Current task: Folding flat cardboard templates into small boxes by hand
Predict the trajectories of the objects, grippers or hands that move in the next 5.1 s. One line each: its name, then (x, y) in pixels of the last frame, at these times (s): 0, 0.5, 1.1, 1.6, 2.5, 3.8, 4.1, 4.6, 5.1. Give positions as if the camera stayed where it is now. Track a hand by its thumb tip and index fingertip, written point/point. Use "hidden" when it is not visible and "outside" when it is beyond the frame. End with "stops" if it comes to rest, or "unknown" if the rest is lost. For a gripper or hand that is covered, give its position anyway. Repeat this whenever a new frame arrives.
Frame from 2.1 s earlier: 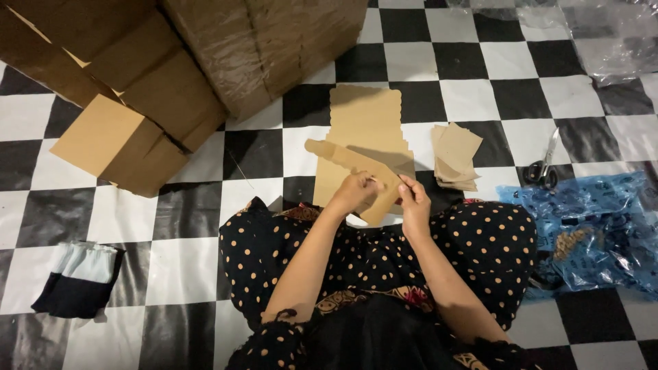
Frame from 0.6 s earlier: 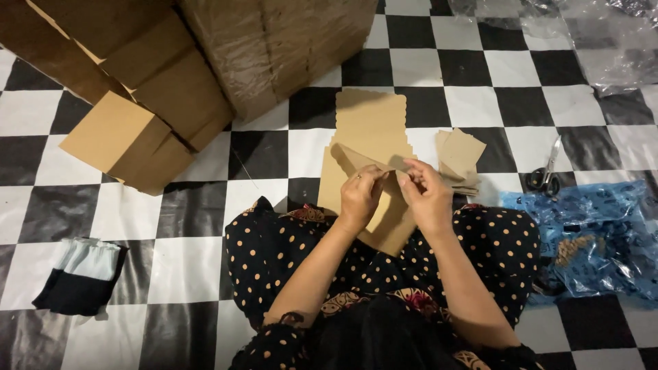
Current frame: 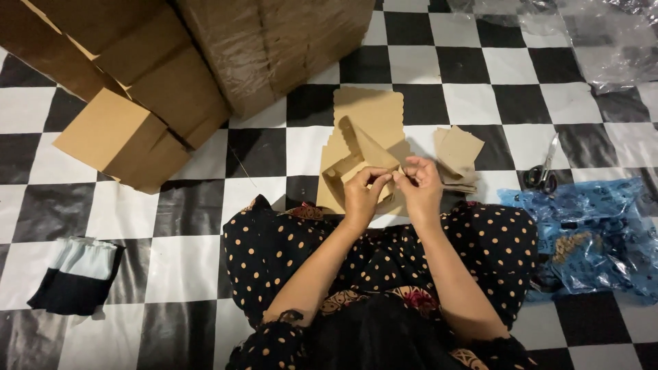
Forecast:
scalloped kraft cardboard box: (362, 164) (364, 165) (369, 174) (394, 195) (414, 166) (403, 164) (412, 181) (400, 162) (409, 159)
left hand: (391, 178)/(388, 172) (392, 178)/(390, 177) (391, 172)/(389, 168) (397, 169)/(398, 166) (427, 143)/(424, 146) (413, 153)/(411, 153) (389, 140)/(395, 144) (354, 118)/(356, 115) (406, 176)/(402, 150)
right hand: (395, 175)/(408, 161) (397, 178)/(406, 164) (395, 172)/(398, 164) (403, 171)/(406, 161) (443, 144)/(452, 128) (419, 157)/(430, 136) (462, 157)/(458, 149) (443, 157)/(453, 160) (433, 166)/(436, 167)

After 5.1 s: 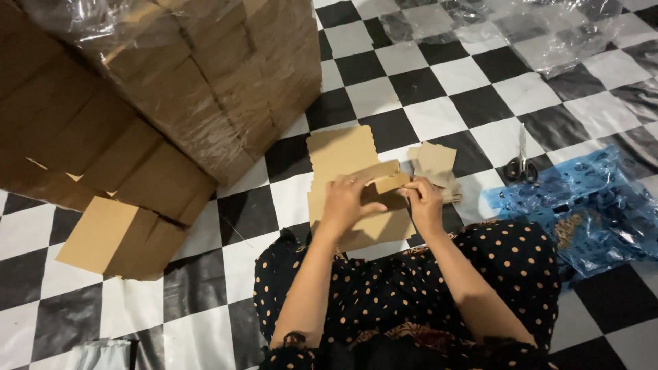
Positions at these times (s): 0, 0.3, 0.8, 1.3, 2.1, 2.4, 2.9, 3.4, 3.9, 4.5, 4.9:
scalloped kraft cardboard box: (378, 187) (379, 155) (377, 168) (362, 167) (358, 171) (353, 176) (349, 175) (347, 176) (345, 182) (389, 210) (382, 223)
left hand: (379, 203)/(370, 180) (370, 189)/(371, 194) (386, 204)/(383, 203) (381, 201)/(378, 203) (385, 198)/(380, 198) (383, 197)/(380, 195) (379, 192)/(378, 189) (381, 191)/(374, 180) (379, 189)/(373, 180) (366, 191)/(365, 198) (362, 184)/(364, 198)
right hand: (403, 188)/(405, 188) (398, 189)/(399, 189) (401, 201)/(399, 198) (388, 201)/(396, 189) (389, 195)/(392, 189) (386, 192)/(388, 186) (388, 189)/(385, 182) (381, 193)/(387, 187) (381, 188)/(380, 183) (377, 194)/(381, 194) (370, 196)/(371, 194)

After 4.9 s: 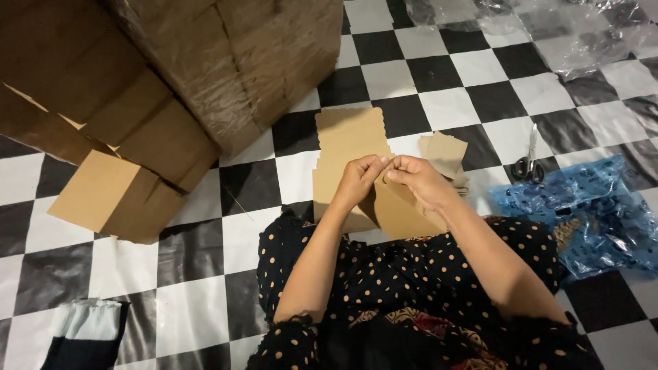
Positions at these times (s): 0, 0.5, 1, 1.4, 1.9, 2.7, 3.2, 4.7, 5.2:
scalloped kraft cardboard box: (399, 203) (395, 202) (414, 174) (378, 131) (384, 139) (369, 151) (368, 152) (374, 186) (368, 177)
brown paper liner sheet: (446, 153) (446, 153) (446, 153) (446, 153) (446, 153) (446, 153) (446, 153) (451, 160) (473, 156)
left hand: (383, 162)/(384, 176) (379, 155)/(377, 148) (395, 204)/(398, 181) (389, 171)/(377, 154) (401, 180)/(391, 161) (371, 204)/(373, 175) (367, 204)/(372, 178) (403, 196)/(390, 178) (370, 193)/(370, 194)
right hand: (389, 176)/(390, 173) (397, 171)/(399, 172) (459, 117)/(447, 121) (422, 171)/(425, 161) (404, 176)/(408, 172) (418, 163)/(424, 163) (417, 162)/(420, 161) (459, 190)/(451, 185) (482, 164)/(500, 154)

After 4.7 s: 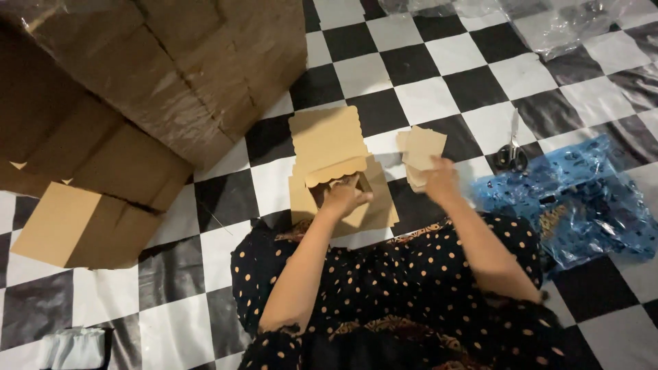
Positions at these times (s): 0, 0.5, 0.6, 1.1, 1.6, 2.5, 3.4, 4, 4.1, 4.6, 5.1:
brown paper liner sheet: (426, 148) (447, 142) (448, 142) (395, 190) (397, 185) (395, 181) (398, 198) (343, 177) (340, 173) (340, 180) (330, 181)
left hand: (369, 195)/(357, 176) (337, 194)/(339, 193) (344, 195)/(343, 189) (369, 186)/(364, 182) (375, 192)/(373, 185) (383, 187)/(380, 178) (387, 203)/(381, 194) (323, 189)/(312, 182) (321, 188)/(312, 181) (314, 184)/(312, 184) (309, 184)/(294, 183)
right hand: (434, 180)/(426, 175) (455, 151)/(472, 139) (449, 152)/(467, 139) (427, 177)/(409, 183) (410, 182)/(432, 169) (409, 192)/(430, 164) (428, 208)/(429, 198) (378, 177)/(385, 174) (374, 175)/(379, 171) (357, 171)/(359, 171) (355, 172)/(354, 177)

